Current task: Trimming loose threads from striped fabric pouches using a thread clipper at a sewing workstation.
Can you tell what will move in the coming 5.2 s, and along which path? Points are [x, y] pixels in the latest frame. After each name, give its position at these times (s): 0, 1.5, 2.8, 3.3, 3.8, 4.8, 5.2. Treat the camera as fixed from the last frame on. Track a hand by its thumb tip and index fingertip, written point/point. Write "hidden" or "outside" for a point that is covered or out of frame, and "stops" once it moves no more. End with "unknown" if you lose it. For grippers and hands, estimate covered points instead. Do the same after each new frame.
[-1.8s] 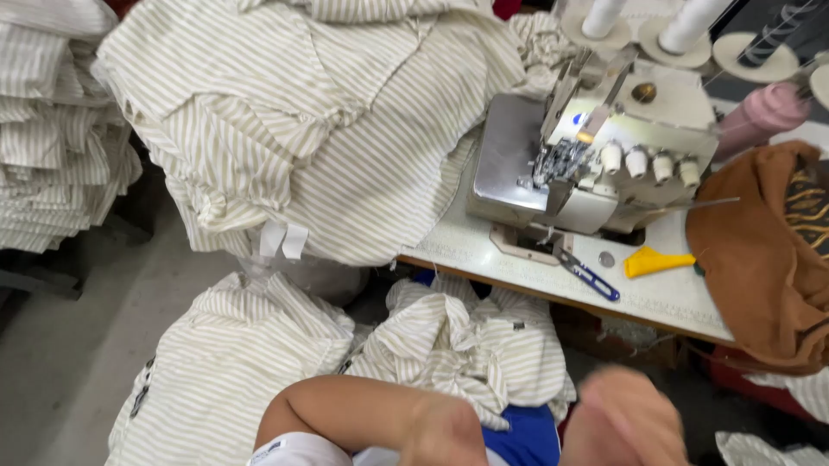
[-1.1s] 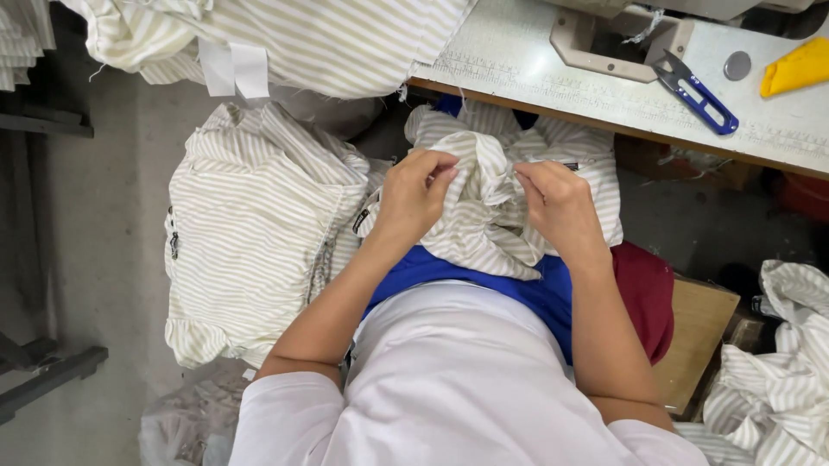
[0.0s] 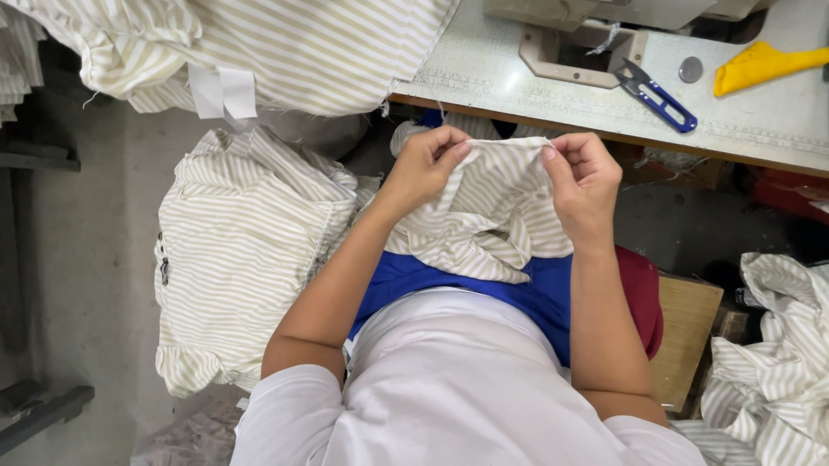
beige and white striped fabric piece: [486, 210] [488, 213] [484, 209] [471, 218] stops
blue thread clipper: [655, 97] [655, 97] [644, 117] [497, 181] stops
left hand: [467, 150]/[474, 150] [465, 156]/[470, 144] [446, 156]/[448, 125] [461, 163]/[465, 130] [462, 167]/[465, 132] stops
right hand: [547, 147]/[548, 145] [547, 144]/[546, 147] [655, 119]/[644, 128] [480, 184]/[486, 178] stops

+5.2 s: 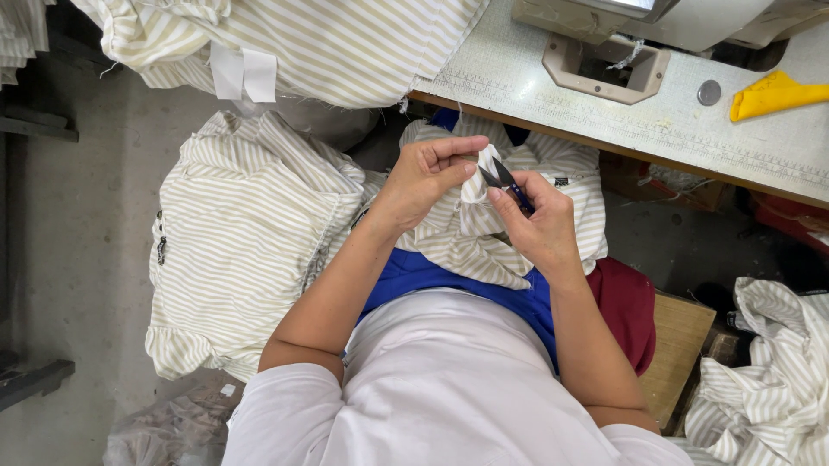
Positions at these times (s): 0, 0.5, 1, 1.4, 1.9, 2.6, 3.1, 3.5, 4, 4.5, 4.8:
beige and white striped fabric piece: [482, 220] [482, 220] [482, 221] [482, 222] [485, 225] [484, 221] [483, 222] [483, 225] [484, 228] [486, 230] [485, 241]
left hand: [477, 170]/[485, 138] [477, 170]/[485, 138] [478, 170]/[487, 140] [479, 175]/[489, 145] [480, 179]/[490, 150] [478, 171]/[487, 141] [478, 174]/[488, 145] [483, 177]/[492, 145] [489, 176]/[483, 150] [494, 167]/[497, 161] [499, 164]/[504, 163]
right hand: [492, 188]/[498, 185] [493, 189]/[498, 184] [494, 189]/[498, 184] [493, 189]/[496, 184] [491, 179]/[493, 177] [497, 189]/[504, 188] [495, 189]/[500, 187] [494, 179]/[491, 183] [501, 167]/[487, 181] [510, 164]/[491, 178] [516, 160]/[498, 173]

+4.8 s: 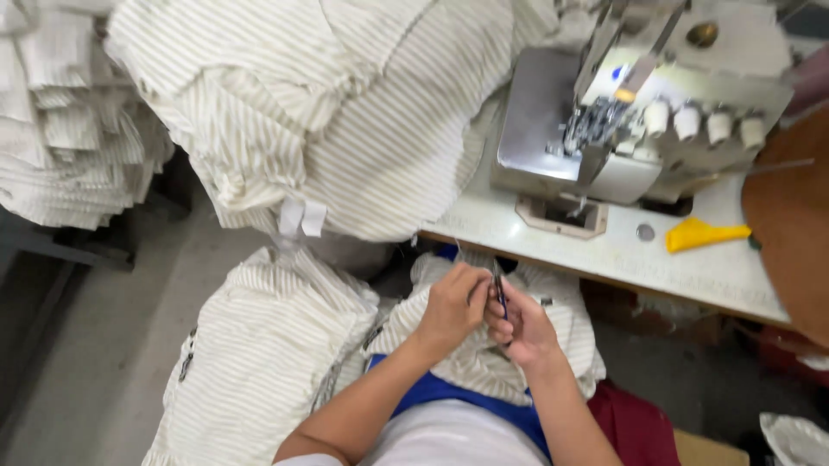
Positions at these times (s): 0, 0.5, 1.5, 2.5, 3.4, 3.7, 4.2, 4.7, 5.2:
beige and white striped fabric piece: [482, 347] [486, 346] [504, 336] [491, 343] [492, 341] [492, 341] [491, 343] [489, 345] [489, 351]
blue thread clipper: [500, 298] [511, 295] [647, 257] [637, 240] stops
left hand: [487, 280]/[491, 279] [493, 280]/[501, 277] [491, 273]/[494, 270] [490, 286]/[489, 289] [491, 292]/[490, 293] [485, 292]/[482, 295] [497, 298]/[489, 293] [487, 295]/[492, 290] [516, 331]/[497, 297]
right hand: [503, 281]/[490, 292] [514, 279]/[501, 292] [580, 248]/[593, 235] [497, 289]/[494, 292] [496, 284]/[494, 286] [491, 285]/[489, 291] [501, 285]/[488, 277] [504, 294]/[491, 288] [511, 285]/[496, 275]

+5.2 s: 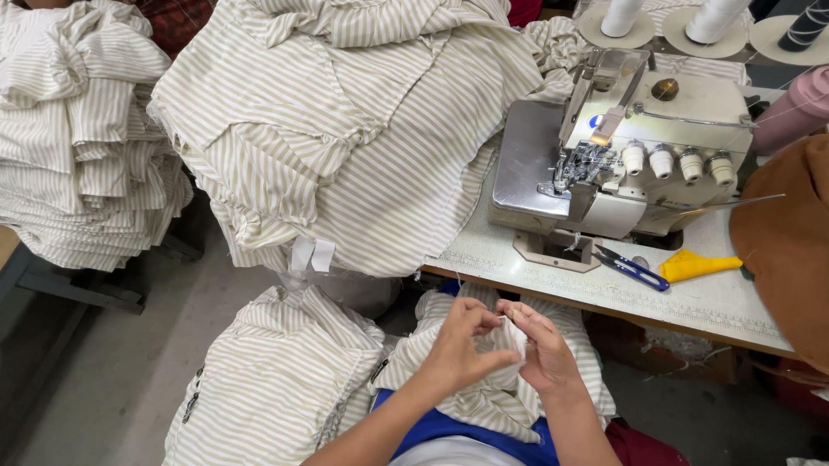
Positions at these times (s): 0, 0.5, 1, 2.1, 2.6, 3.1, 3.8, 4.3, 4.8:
beige and white striped fabric piece: [495, 381] [484, 344] [532, 401] [507, 368] [508, 364] [504, 367] stops
left hand: [520, 358]/[500, 326] [554, 399]/[531, 316] [528, 357]/[540, 336] [523, 290]/[533, 279] [525, 270]/[530, 274] [510, 267]/[519, 282] [505, 269]/[516, 280] [532, 301]/[522, 284] [511, 306]/[508, 304]
right hand: [513, 314]/[499, 305] [578, 324]/[567, 316] [652, 405]/[657, 414] [570, 282]/[560, 277] [559, 277]/[547, 274] [550, 284]/[540, 279] [546, 286]/[537, 284] [539, 289]/[531, 290] [532, 309]/[526, 317]

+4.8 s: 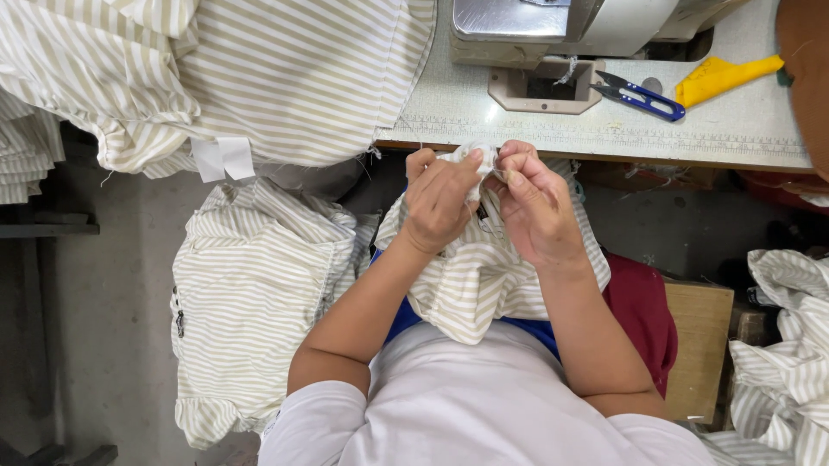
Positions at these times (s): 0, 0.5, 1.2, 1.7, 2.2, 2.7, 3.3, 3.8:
beige and white striped fabric piece: [484, 256] [482, 255] [492, 245] [493, 249] [486, 251] [486, 243] [499, 224] [501, 224]
left hand: [485, 180]/[481, 176] [482, 168]/[476, 183] [501, 165]/[501, 157] [505, 150]/[507, 142] [494, 141]/[501, 148] [479, 118]/[491, 133] [458, 86]/[480, 96] [481, 103]/[477, 114]
right hand: [512, 176]/[505, 186] [522, 158]/[516, 163] [529, 148]/[524, 159] [522, 157]/[514, 171] [526, 153]/[513, 152] [518, 136]/[521, 132] [606, 106]/[615, 90] [627, 95]/[629, 95]

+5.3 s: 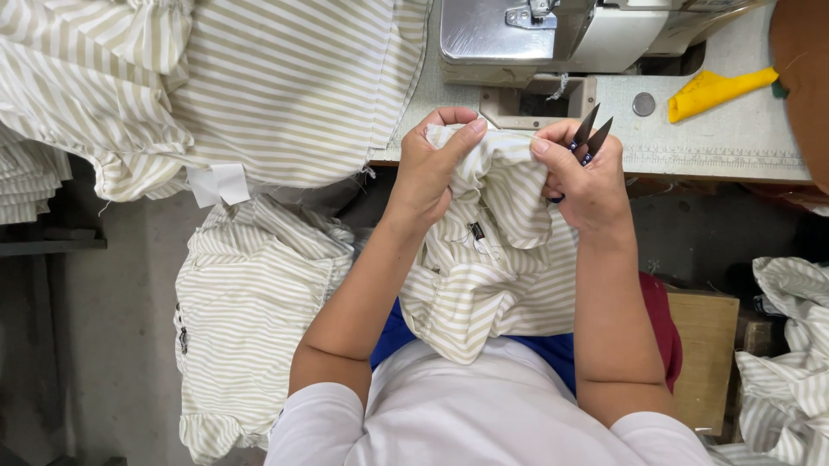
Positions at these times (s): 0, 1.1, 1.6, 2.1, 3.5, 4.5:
beige and white striped fabric piece: [487, 249] [489, 262] stops
blue thread clipper: [580, 153] [525, 180] [522, 181] [522, 182] [516, 193] [515, 195]
left hand: [480, 123]/[471, 118] [494, 121]/[497, 107] [490, 125]/[494, 109] [489, 128]/[492, 113] [487, 133]/[488, 123] [480, 134]/[479, 126]
right hand: [535, 140]/[534, 145] [513, 172]/[510, 160] [512, 172]/[508, 158] [510, 174]/[506, 162] stops

